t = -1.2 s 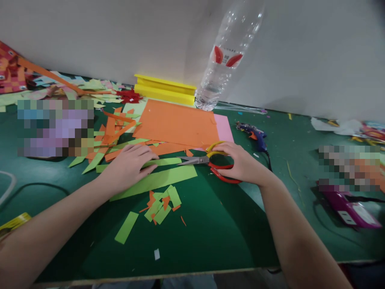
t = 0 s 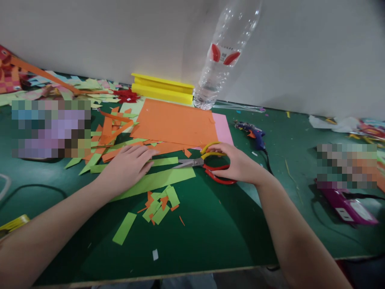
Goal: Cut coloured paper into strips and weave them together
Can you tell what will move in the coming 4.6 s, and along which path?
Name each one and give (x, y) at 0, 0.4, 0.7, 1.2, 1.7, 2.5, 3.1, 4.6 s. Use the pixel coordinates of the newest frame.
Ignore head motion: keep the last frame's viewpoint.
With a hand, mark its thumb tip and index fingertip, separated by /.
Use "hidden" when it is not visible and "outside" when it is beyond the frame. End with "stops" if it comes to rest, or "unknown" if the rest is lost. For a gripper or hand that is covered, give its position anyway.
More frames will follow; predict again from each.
narrow green paper strip: (153, 163) (159, 164) (109, 167) (108, 170) (109, 171) (108, 171) (108, 174) (96, 181)
wide green paper strip: (153, 181) (152, 185) (150, 188) (149, 191) (150, 191) (149, 192) (150, 192) (146, 196)
left hand: (153, 161)/(157, 156) (156, 167)/(160, 166) (159, 172)/(170, 166) (164, 177)/(171, 164) (166, 179)/(172, 164) (166, 178)/(172, 163) (165, 179)/(170, 159) (163, 176)/(177, 166)
right hand: (212, 171)/(206, 151) (210, 172)/(203, 155) (210, 174)/(202, 158) (215, 171)/(205, 156) stops

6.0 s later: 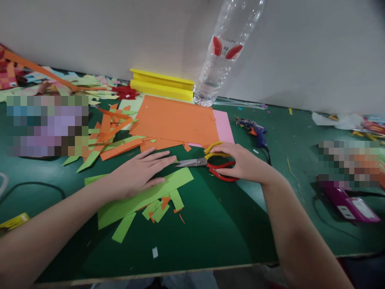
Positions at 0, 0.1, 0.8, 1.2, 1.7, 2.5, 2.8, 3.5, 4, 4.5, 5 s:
scissors with red and yellow handles: (206, 161) (206, 161) (202, 162) (203, 162) (202, 162) (200, 164) (198, 164) (198, 165) stops
right hand: (215, 170)/(208, 156) (214, 170)/(207, 156) (210, 171)/(204, 157) (212, 171)/(203, 157) (209, 171)/(203, 158) (209, 173)/(201, 159) (207, 173)/(200, 159) (207, 175)/(200, 160) stops

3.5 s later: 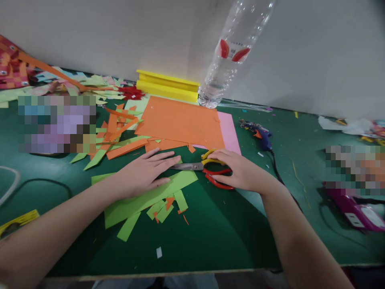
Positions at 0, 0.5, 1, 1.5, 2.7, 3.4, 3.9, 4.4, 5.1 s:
narrow green paper strip: (100, 178) (100, 178) (101, 178) (102, 183) (179, 159) (172, 162) (170, 163) stops

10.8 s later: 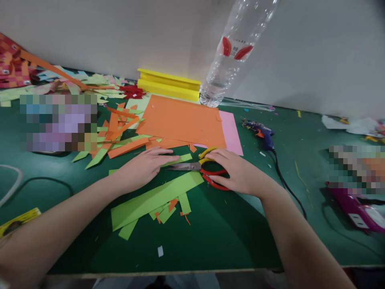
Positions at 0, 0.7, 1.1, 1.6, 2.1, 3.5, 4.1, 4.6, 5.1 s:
narrow green paper strip: (168, 163) (169, 163) (169, 163) (169, 163) (168, 163) (168, 164) (162, 162) (161, 160) (157, 161)
left hand: (157, 163)/(178, 159) (157, 164)/(178, 159) (156, 164)/(178, 159) (156, 164)/(178, 160) (157, 163)/(178, 159) (154, 164)/(178, 160) (157, 153)/(173, 146) (157, 155)/(163, 149) (153, 154)/(165, 153)

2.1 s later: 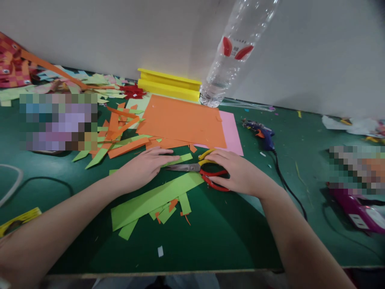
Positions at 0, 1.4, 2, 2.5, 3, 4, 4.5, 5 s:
narrow green paper strip: (168, 163) (168, 164) (162, 162) (161, 160) (157, 161) (165, 160) (169, 161) (177, 160)
left hand: (158, 163)/(179, 159) (154, 164)/(178, 160) (157, 153)/(173, 146) (157, 155)/(163, 149) (153, 154)/(165, 153) (160, 158)/(168, 156) (163, 161)/(171, 164) (160, 162)/(176, 164)

